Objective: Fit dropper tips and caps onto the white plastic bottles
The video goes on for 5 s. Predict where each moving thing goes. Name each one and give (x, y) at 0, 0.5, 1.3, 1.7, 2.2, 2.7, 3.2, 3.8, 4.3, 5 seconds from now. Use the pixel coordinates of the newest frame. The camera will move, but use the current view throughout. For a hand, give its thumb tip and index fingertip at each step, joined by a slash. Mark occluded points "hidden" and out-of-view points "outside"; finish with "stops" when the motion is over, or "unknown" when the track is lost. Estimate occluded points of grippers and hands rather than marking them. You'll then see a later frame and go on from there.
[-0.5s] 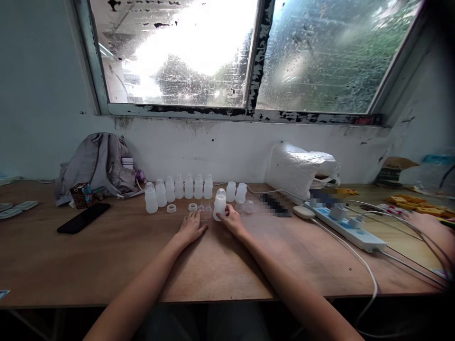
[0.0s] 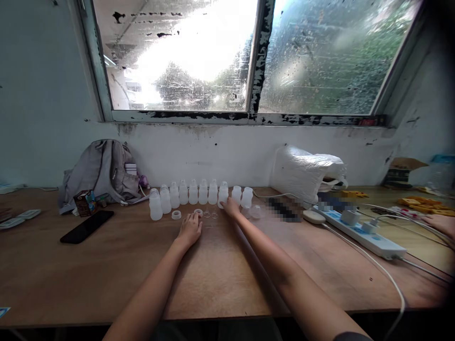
white plastic screw ring: (176, 215) (175, 215) (196, 217) (208, 219) (208, 220) (208, 222) (208, 223) (211, 222) stops
left hand: (202, 223)/(202, 219) (190, 220)/(188, 213) (201, 221)/(204, 217) (206, 219)/(211, 216) (210, 223)/(215, 222) (207, 224)/(210, 219) (205, 218)/(206, 220) (210, 214)/(214, 221) (210, 220)/(212, 216) (210, 228)/(215, 220)
right hand: (222, 202)/(225, 202) (221, 199)/(225, 199) (216, 215)/(215, 214) (213, 226)/(207, 219) (213, 228)/(206, 220) (209, 227)/(207, 221) (210, 228)/(207, 222) (213, 220)/(214, 219) (215, 219)/(218, 218) (216, 220)/(219, 219)

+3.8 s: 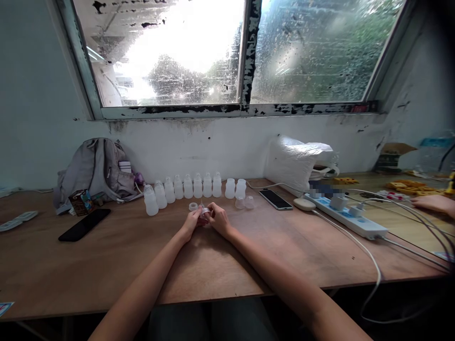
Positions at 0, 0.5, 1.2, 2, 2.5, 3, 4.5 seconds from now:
white plastic screw ring: (204, 214) (205, 214) (206, 214) (203, 214) (203, 214) (202, 218) (197, 219)
clear dropper tip: (205, 211) (207, 211) (208, 212) (203, 212) (203, 212) (202, 214) (197, 215)
open white plastic bottle: (230, 189) (230, 189) (230, 189) (230, 189) (230, 189) (230, 189) (210, 203)
left hand: (203, 207)/(207, 213) (203, 212)/(206, 208) (203, 220)/(208, 213) (201, 216)/(201, 213) (201, 217)/(202, 209) (199, 219)/(201, 217) (196, 207)/(197, 208)
right hand: (207, 213)/(208, 211) (208, 211)/(211, 211) (210, 212)/(212, 211) (206, 216)/(206, 216) (204, 218)/(206, 214) (220, 200)/(216, 195) (210, 212)/(213, 199)

